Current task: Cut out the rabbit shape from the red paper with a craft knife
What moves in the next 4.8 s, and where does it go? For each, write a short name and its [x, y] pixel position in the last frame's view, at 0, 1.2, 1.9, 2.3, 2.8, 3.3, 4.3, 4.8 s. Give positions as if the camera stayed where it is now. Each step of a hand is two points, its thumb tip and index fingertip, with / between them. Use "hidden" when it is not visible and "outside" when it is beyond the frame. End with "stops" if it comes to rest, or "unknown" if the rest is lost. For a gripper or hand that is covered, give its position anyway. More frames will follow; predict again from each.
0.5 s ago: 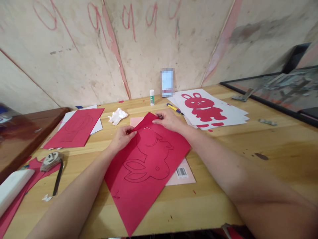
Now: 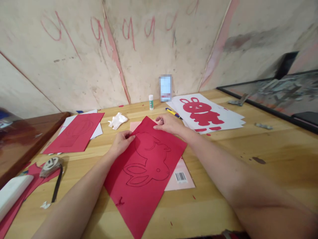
red paper with rabbit outline: [144, 165] [149, 164] [148, 159] stops
silver craft knife: [164, 123] [168, 126] [171, 122] [170, 121] [166, 118] [161, 123] [162, 129] [162, 130]
left hand: [137, 135]/[135, 139] [129, 146]/[123, 147] [147, 144]/[150, 137] [153, 152]/[153, 141] [153, 150]/[150, 138] stops
right hand: [155, 127]/[156, 123] [154, 128]/[155, 124] [158, 122]/[158, 123] [157, 121]/[156, 122] [156, 120]/[152, 122] [150, 127]/[150, 125] [150, 131]/[151, 135] [149, 131]/[150, 135]

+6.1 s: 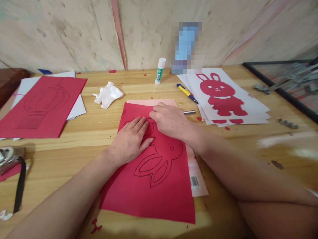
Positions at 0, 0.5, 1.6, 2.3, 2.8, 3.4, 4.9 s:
silver craft knife: [173, 115] [175, 115] [173, 117] [174, 115] [176, 116] [177, 117] [179, 119]
right hand: [155, 116]/[153, 121] [158, 117]/[156, 122] [157, 117]/[153, 121] [158, 117]/[156, 121] [158, 117]/[156, 121] [160, 117]/[157, 121] [163, 118]/[159, 120]

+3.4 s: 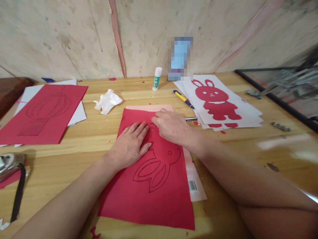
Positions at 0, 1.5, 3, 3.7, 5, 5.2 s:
red paper with rabbit outline: [149, 159] [148, 159] [145, 158] [134, 149] [132, 151] [132, 151]
silver craft knife: [174, 122] [177, 123] [169, 113] [178, 119] [168, 130] [167, 130]
left hand: [151, 143]/[149, 127] [150, 143]/[149, 127] [117, 146]/[116, 133] [118, 119]/[120, 119] [150, 143]/[155, 136] [150, 143]/[155, 137]
right hand: [157, 122]/[155, 126] [161, 123]/[157, 125] [163, 120]/[162, 114] [175, 125]/[174, 125] [159, 128]/[158, 129] [160, 128]/[158, 129]

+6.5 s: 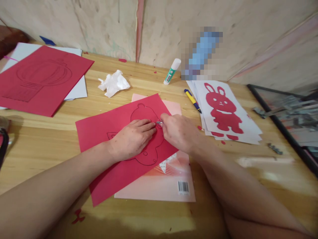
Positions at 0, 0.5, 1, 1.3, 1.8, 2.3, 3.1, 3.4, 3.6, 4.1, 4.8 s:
silver craft knife: [170, 129] [170, 128] [170, 128] [170, 128] [170, 128] [170, 129] [173, 130] [177, 130] [185, 130] [187, 127] [189, 124]

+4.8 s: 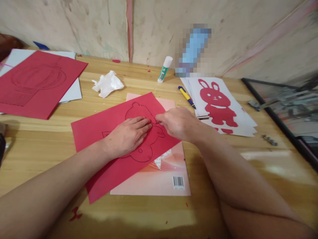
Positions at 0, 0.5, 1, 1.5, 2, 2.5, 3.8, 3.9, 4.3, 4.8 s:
silver craft knife: [182, 120] [181, 116] [178, 113] [178, 113] [178, 113] [177, 113] [178, 113] [178, 113] [178, 116] [172, 135]
right hand: [163, 122]/[161, 126] [165, 120]/[160, 124] [166, 119]/[161, 124] [166, 119]/[164, 124] [166, 119]/[163, 124] [169, 120]/[164, 125] [170, 120]/[163, 124] [169, 119]/[164, 124] [163, 116]/[161, 120] [157, 122]/[157, 124]

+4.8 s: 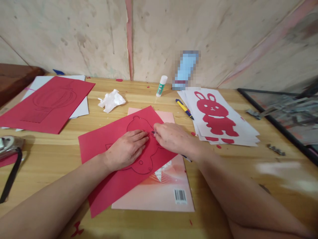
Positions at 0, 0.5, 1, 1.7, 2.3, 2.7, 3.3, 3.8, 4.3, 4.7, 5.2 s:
red paper with rabbit outline: [128, 153] [128, 153] [129, 153] [128, 150] [133, 153] [150, 151] [157, 156] [158, 163] [155, 162] stops
silver craft knife: [171, 146] [170, 147] [173, 148] [173, 127] [175, 121] [184, 111] [165, 126] [160, 137] stops
left hand: [145, 146]/[150, 140] [144, 145]/[150, 139] [144, 145]/[150, 139] [128, 129]/[124, 114] [131, 124]/[125, 121] [138, 128]/[133, 129] [131, 142]/[126, 148] [137, 143]/[141, 139] [139, 144]/[147, 139] stops
right hand: [157, 134]/[157, 136] [154, 134]/[155, 135] [158, 135]/[157, 138] [164, 124]/[166, 126] [171, 124]/[165, 120] [174, 108]/[169, 102] [155, 122]/[153, 124] [150, 131]/[149, 132] stops

